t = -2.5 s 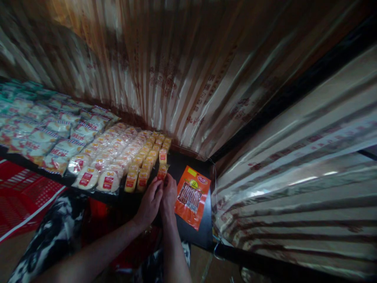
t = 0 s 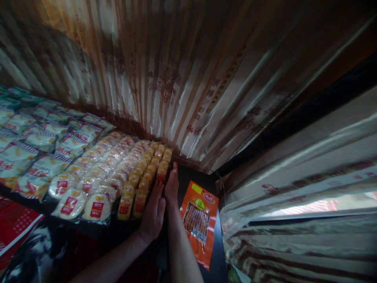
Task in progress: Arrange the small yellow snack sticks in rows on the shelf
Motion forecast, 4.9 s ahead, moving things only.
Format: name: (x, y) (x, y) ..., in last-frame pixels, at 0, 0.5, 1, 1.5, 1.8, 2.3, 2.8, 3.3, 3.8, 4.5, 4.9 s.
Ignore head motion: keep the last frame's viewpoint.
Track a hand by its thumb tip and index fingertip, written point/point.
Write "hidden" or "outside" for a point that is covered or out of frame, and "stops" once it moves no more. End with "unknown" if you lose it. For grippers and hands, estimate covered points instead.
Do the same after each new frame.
left hand: (162, 199)/(165, 184) (163, 210)/(164, 190) (150, 160)/(153, 150) (156, 153)/(159, 146) (157, 153)/(160, 147) (119, 196)/(121, 172) (107, 198)/(109, 177) (91, 206)/(88, 185) (91, 201)/(89, 181) (99, 209)/(97, 188) (113, 210)/(112, 189)
right hand: (176, 172)/(174, 164) (173, 169)/(173, 161) (166, 159)/(170, 153) (169, 158)/(173, 152) (168, 157)/(171, 152) (153, 189)/(163, 177) (142, 191)/(155, 179) (131, 191)/(148, 178) stops

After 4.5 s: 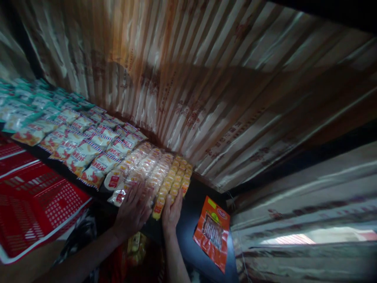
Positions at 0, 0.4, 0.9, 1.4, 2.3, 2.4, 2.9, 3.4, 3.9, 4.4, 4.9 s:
left hand: (147, 207)/(152, 189) (156, 209)/(159, 192) (163, 208)/(169, 194) (164, 207)/(168, 193) (132, 191)/(136, 176) (130, 188)/(132, 174) (128, 186)/(131, 173) (124, 183)/(127, 171) (111, 180)/(112, 168) (100, 175)/(93, 162) (101, 170)/(93, 158)
right hand: (170, 197)/(180, 189) (171, 198)/(180, 189) (173, 199)/(180, 190) (174, 200)/(181, 190) (137, 187)/(142, 174) (134, 183)/(139, 172) (132, 179)/(136, 170) (126, 178)/(129, 169) (123, 178)/(127, 168) (116, 182)/(118, 170) (116, 182)/(118, 170)

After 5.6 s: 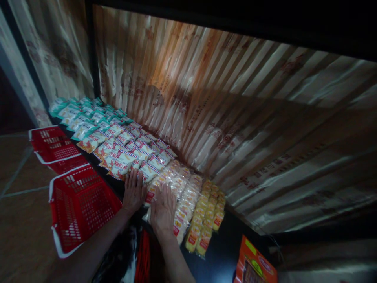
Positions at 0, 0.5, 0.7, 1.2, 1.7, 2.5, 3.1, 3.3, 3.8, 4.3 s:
left hand: (145, 186)/(142, 173) (145, 186)/(143, 173) (146, 197)/(147, 184) (152, 217)/(157, 201) (138, 201)/(138, 187) (131, 172)/(120, 160) (131, 175)/(127, 162) (143, 193)/(144, 180) (165, 235)/(173, 220) (193, 247)/(201, 232)
right hand: (155, 202)/(158, 188) (157, 217)/(163, 204) (155, 218)/(164, 204) (158, 217)/(164, 203) (157, 216)/(162, 203) (157, 217)/(163, 203) (159, 217)/(163, 203) (162, 219)/(165, 204) (171, 235)/(174, 220) (210, 240)/(217, 228)

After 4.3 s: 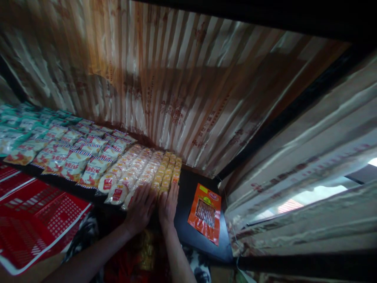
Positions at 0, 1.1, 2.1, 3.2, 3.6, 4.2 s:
left hand: (151, 205)/(155, 191) (163, 190)/(165, 181) (173, 169)/(174, 161) (158, 192)/(160, 180) (156, 197)/(157, 184) (154, 207)/(155, 193)
right hand: (165, 194)/(172, 184) (173, 181)/(177, 173) (180, 169)/(183, 164) (170, 192)/(175, 183) (163, 194)/(168, 183) (160, 204)/(166, 191)

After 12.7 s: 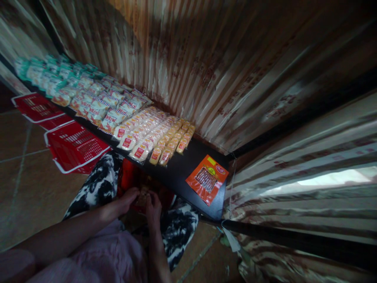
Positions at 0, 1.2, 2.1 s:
left hand: (140, 194)/(141, 193) (147, 196)/(147, 194) (149, 194)/(145, 192)

